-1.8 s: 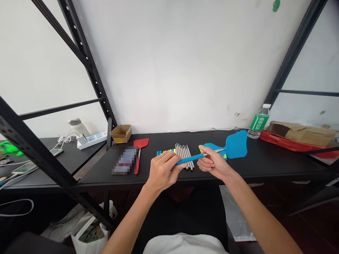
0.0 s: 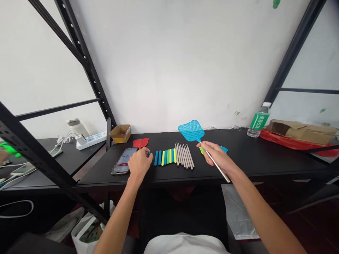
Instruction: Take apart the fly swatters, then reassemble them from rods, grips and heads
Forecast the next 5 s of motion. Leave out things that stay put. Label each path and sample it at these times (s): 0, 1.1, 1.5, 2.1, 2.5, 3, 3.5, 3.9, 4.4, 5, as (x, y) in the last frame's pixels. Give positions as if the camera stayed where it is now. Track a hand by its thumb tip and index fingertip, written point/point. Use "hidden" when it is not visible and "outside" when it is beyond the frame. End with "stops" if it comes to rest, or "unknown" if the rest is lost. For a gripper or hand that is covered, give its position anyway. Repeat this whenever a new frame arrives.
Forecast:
blue fly swatter head: (191, 131) (182, 134) (172, 140) (169, 138) (164, 120) (215, 144) (214, 147) stops
blue handle grip: (149, 154) (154, 156) stops
metal rod: (216, 164) (204, 173) (198, 183) (194, 177) (202, 166) (238, 152) (204, 157) (193, 156) stops
red fly swatter head: (140, 143) (140, 143) (140, 143) (140, 143) (140, 143) (140, 143) (140, 143) (140, 143) (158, 131) (239, 141)
red handle grip: (137, 165) (137, 165) (137, 165) (137, 165) (137, 165) (137, 165) (137, 165) (141, 159) (147, 150) (187, 160)
metal rod: (139, 152) (139, 152) (139, 152) (139, 152) (139, 152) (139, 152) (139, 152) (139, 152) (150, 144) (209, 151)
left hand: (150, 154)/(149, 153) (175, 155)/(177, 155) (181, 156)/(186, 165) (178, 152)/(178, 162) (175, 135)/(175, 139) (212, 149)/(209, 154) (173, 150)/(173, 152) (144, 160)/(145, 154) (148, 152)/(151, 144) (187, 165)/(185, 160)
right hand: (201, 143)/(198, 148) (193, 150)/(195, 157) (185, 157)/(187, 164) (180, 158)/(179, 166) (191, 148)/(188, 155) (240, 128)/(242, 138) (201, 142)/(199, 140) (189, 148)/(190, 141) (192, 150)/(189, 145) (197, 143)/(200, 161)

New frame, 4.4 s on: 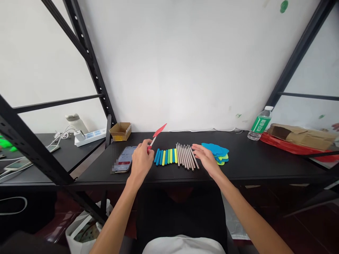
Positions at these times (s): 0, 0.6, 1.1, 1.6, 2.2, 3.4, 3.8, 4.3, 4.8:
red fly swatter head: (159, 131) (243, 144) (242, 148) (271, 128) (187, 132) (178, 109) (207, 141) stops
red handle grip: (149, 149) (190, 161) (190, 157) (150, 144) (154, 154) (151, 155) stops
metal rod: (152, 143) (213, 153) (216, 153) (227, 149) (208, 170) (209, 160) (242, 150) (224, 155) (197, 156)
left hand: (149, 151)/(153, 143) (190, 166)/(188, 161) (183, 158)/(177, 166) (146, 144)/(145, 153) (162, 152)/(161, 153) (194, 121)/(193, 128) (211, 142)/(207, 149) (206, 151)/(201, 161) (198, 238)/(198, 247)
right hand: (194, 151)/(191, 146) (201, 144)/(203, 163) (198, 146)/(212, 164) (220, 142)/(214, 139) (199, 148)/(197, 154) (203, 141)/(199, 148) (245, 129)/(247, 143) (221, 135)/(220, 142) (194, 150)/(194, 143)

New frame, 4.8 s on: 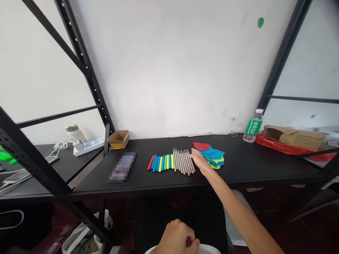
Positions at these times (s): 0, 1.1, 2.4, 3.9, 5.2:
left hand: (196, 244)/outside (198, 248)/(198, 252) (196, 243)/(197, 248) stops
right hand: (190, 154)/(190, 147) (184, 175)/(183, 160) (184, 172)/(183, 162) (183, 173)/(182, 165) (194, 171)/(184, 159)

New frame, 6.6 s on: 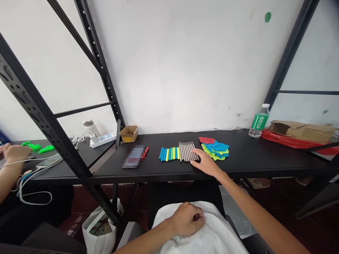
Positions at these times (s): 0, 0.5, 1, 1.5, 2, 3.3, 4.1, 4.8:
red handle grip: (145, 152) (145, 152) (145, 152) (145, 152) (145, 152) (145, 152) (144, 156) (161, 152)
left hand: (202, 221)/(203, 225) (201, 222)/(202, 226) (202, 222)/(202, 226) (201, 222)/(202, 227) (202, 222)/(202, 226) (201, 222)/(202, 227) (162, 149)/(158, 149) (163, 152)/(165, 150)
right hand: (193, 161)/(190, 152) (182, 161)/(183, 151) (185, 161)/(186, 152) (188, 160)/(188, 152) (191, 161)/(189, 152) (197, 159)/(190, 149) (195, 158)/(191, 151) (198, 154)/(195, 152)

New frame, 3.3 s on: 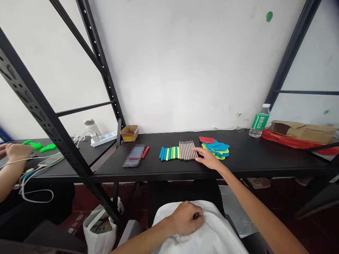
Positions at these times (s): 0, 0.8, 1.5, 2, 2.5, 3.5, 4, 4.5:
red handle grip: (146, 152) (145, 155) (162, 151) (161, 150) (159, 147) (187, 160) (184, 156) (186, 156)
metal rod: (195, 150) (195, 150) (197, 148) (197, 148) (200, 144) (208, 145) (204, 148) (205, 147)
left hand: (201, 221)/(202, 225) (163, 148)/(158, 148) (163, 152)/(165, 149) (158, 153)/(159, 150) (158, 149)/(157, 144) (182, 161)/(184, 163) (181, 160)/(182, 159) (182, 159)/(183, 162)
right hand: (197, 158)/(190, 149) (195, 158)/(191, 151) (198, 153)/(195, 151) (200, 154)/(201, 155) (202, 150)/(204, 155) (200, 149)/(199, 150) (201, 145)/(201, 149) (200, 145)/(201, 150)

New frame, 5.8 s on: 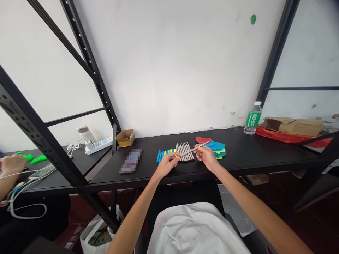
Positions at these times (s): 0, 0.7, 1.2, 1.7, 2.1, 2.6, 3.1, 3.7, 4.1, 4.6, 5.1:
red handle grip: (177, 157) (178, 156) (178, 156) (177, 156) (177, 157) (177, 157) (177, 157) (178, 150) stops
left hand: (180, 156)/(181, 157) (181, 157)/(182, 158) (181, 157)/(182, 158) (181, 157)/(182, 158) (180, 157)/(182, 159) (181, 157)/(183, 159) (181, 158)/(182, 159) (172, 149)/(172, 159) (172, 150)/(170, 158) (170, 149)/(169, 159) (173, 151)/(170, 159)

